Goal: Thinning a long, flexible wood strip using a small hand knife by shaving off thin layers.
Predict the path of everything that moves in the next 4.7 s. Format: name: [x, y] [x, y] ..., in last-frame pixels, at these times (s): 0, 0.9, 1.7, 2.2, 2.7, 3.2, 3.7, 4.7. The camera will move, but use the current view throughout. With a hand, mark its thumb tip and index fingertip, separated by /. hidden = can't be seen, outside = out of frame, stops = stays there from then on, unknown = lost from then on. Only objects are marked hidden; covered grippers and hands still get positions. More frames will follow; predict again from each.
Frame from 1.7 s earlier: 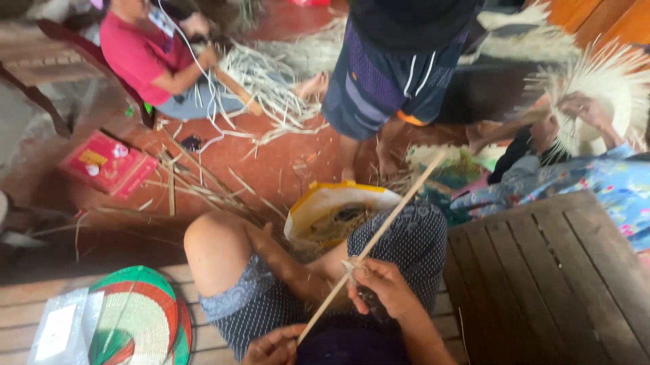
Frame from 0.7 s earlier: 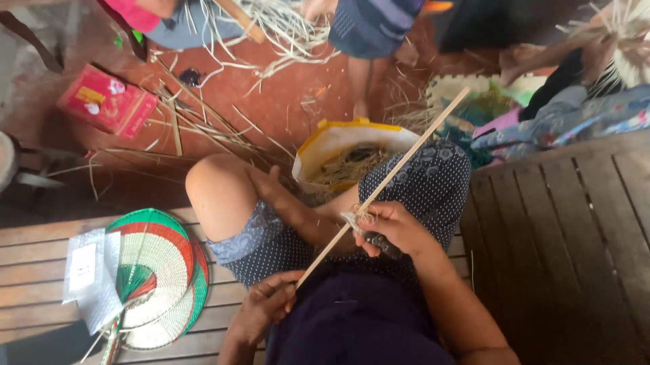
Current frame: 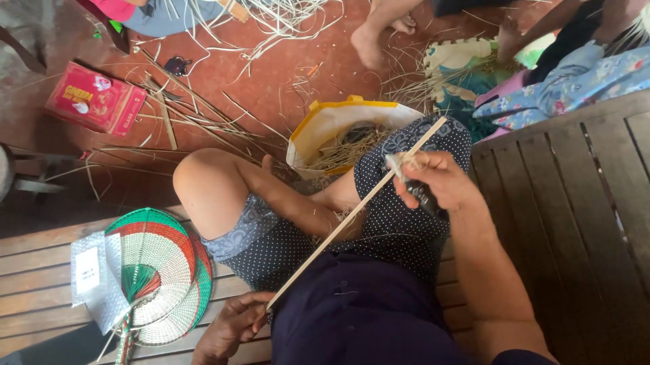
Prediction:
long thin wood strip: [355, 213] [369, 129] [363, 176] [357, 190] [341, 203] [298, 198] [336, 189] [281, 233]
small black-handled knife: [412, 187] [328, 258] [374, 218] [392, 191] [408, 164] [450, 136] [338, 238] [486, 121]
left hand: [262, 309]/[276, 298] [295, 251]/[305, 240] [285, 288]/[297, 275] [271, 298]/[284, 285] [260, 302]/[274, 291] [238, 307]/[246, 292] [290, 261]/[295, 249] [231, 296]/[235, 288]
right hand: [406, 170]/[403, 177] [315, 247]/[296, 231] [359, 205]/[357, 212] [382, 177]/[370, 169] [400, 149]/[388, 141] [442, 102]/[436, 101] [326, 224]/[323, 232] [492, 103]/[482, 103]

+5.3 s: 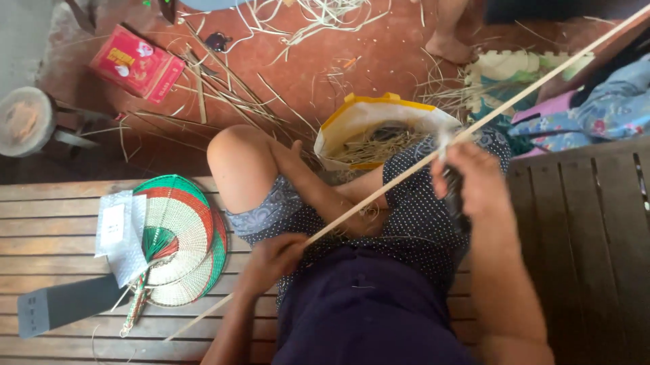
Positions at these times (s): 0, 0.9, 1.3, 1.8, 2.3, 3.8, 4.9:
long thin wood strip: [396, 181] [464, 151] [465, 158] [459, 162] [452, 162] [438, 161] [438, 171]
small black-handled knife: [452, 180] [400, 241] [416, 230] [452, 204] [404, 240] [379, 250] [394, 245]
left hand: [302, 249]/[310, 243] [345, 252]/[360, 239] [338, 260]/[352, 248] [319, 273]/[333, 263] [330, 270]/[345, 259] [328, 263]/[341, 249] [318, 279]/[333, 273]
right hand: [445, 154]/[441, 165] [391, 229]/[377, 215] [410, 217]/[398, 202] [444, 190]/[434, 171] [396, 230]/[381, 216] [371, 239]/[356, 228] [387, 236]/[372, 220]

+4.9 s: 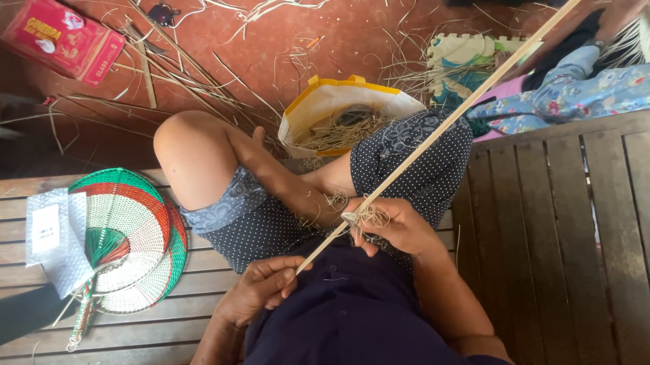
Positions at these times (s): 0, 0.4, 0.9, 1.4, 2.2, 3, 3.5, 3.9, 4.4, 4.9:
long thin wood strip: [411, 158] [414, 159] [383, 123] [390, 136] [363, 167] [378, 136] [384, 141] [388, 136] [372, 121] [364, 154]
small black-handled knife: [370, 235] [387, 219] [373, 225] [361, 218] [369, 210] [341, 242] [361, 220] [393, 181] [336, 230] [371, 191]
left hand: [292, 274]/[308, 266] [290, 278]/[306, 269] [301, 238]/[308, 226] [315, 234]/[316, 227] [302, 249]/[303, 244] [308, 236]/[312, 234] [304, 250]/[309, 249] [289, 267]/[294, 264] [303, 231]/[303, 229] [294, 256]/[294, 253]
right hand: [363, 226]/[347, 210] [384, 207]/[369, 186] [361, 202]/[348, 178] [349, 198]/[343, 206] [356, 194]/[351, 196] [331, 228]/[313, 212] [349, 206]/[344, 215] [382, 162]/[371, 165] [322, 217]/[311, 216] [359, 177]/[354, 185]

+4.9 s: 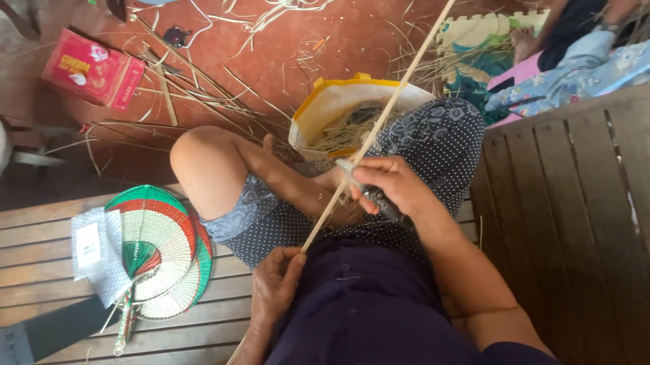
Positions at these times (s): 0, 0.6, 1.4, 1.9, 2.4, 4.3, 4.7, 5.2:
long thin wood strip: [361, 154] [364, 126] [368, 128] [375, 127] [365, 158] [34, 182] [321, 163] [365, 143]
small black-handled knife: [370, 191] [348, 232] [357, 213] [375, 192] [371, 205] [429, 181] [346, 189] [373, 182]
left hand: [302, 260]/[302, 257] [307, 242]/[311, 230] [305, 250]/[313, 240] [301, 253]/[305, 241] [304, 249]/[304, 245] [136, 105]/[133, 119] [302, 179]/[309, 174] [307, 208]/[311, 187]
right hand: [356, 178]/[352, 186] [334, 217]/[315, 199] [342, 202]/[336, 207] [357, 176]/[350, 174] [353, 191]/[352, 199] [425, 148]/[415, 136] [332, 164]/[319, 149] [357, 162]/[344, 150]

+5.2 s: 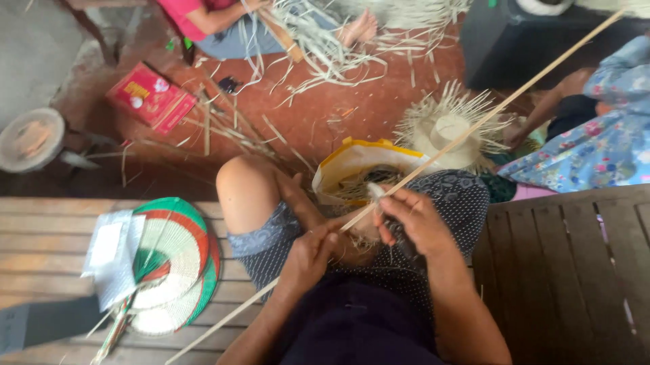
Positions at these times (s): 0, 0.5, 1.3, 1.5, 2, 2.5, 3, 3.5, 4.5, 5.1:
long thin wood strip: [391, 191] [396, 197] [396, 206] [383, 215] [332, 200] [400, 206] [429, 182] [419, 222] [408, 226] [397, 246]
small black-handled knife: [394, 225] [390, 242] [437, 210] [451, 204] [445, 220] [371, 269] [380, 267] [430, 246] [435, 246] [483, 225]
left hand: [333, 239]/[338, 221] [338, 251]/[344, 250] [286, 295]/[292, 301] [271, 302]/[277, 309] [280, 264]/[284, 255] [328, 268]/[332, 253] [330, 281]/[338, 268] [307, 311]/[317, 301] [286, 320]/[298, 308] [272, 331]/[283, 319]
right hand: [383, 205]/[372, 194] [380, 226]/[372, 231] [429, 191]/[423, 191] [445, 180]/[437, 178] [447, 206]/[427, 210] [358, 254]/[344, 244] [371, 253]/[358, 244] [423, 229]/[410, 217] [427, 223]/[414, 207] [481, 203]/[465, 195]

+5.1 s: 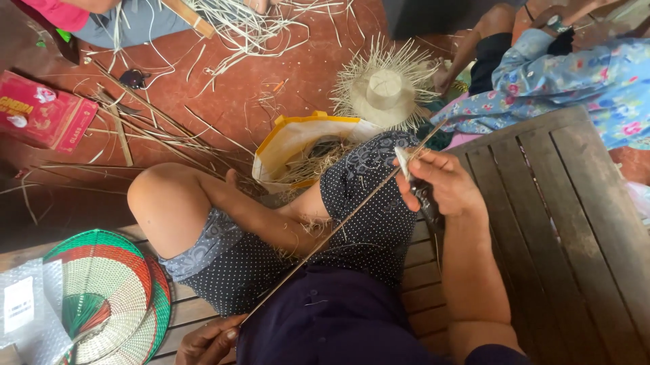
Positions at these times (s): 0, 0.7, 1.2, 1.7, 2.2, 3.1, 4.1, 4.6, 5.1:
long thin wood strip: [343, 223] [321, 156] [366, 182] [378, 183] [354, 213] [381, 142] [377, 202] [346, 231] [322, 198]
small black-handled knife: [418, 189] [377, 206] [343, 251] [363, 241] [395, 209] [328, 263] [397, 219] [441, 185] [335, 253]
left hand: [234, 336]/[244, 321] [249, 281]/[262, 274] [288, 276]/[298, 259] [275, 303]/[287, 288] [247, 326]/[257, 311] [290, 257]/[296, 246] [269, 312]/[278, 302] [235, 328]/[244, 317] [276, 269]/[280, 258]
right hand: [413, 167]/[398, 161] [372, 192]/[361, 189] [334, 238]/[315, 225] [356, 226]/[339, 215] [391, 187]/[378, 185] [313, 242]/[296, 224] [390, 201]/[375, 195] [443, 164]/[430, 158] [325, 241]/[308, 220]

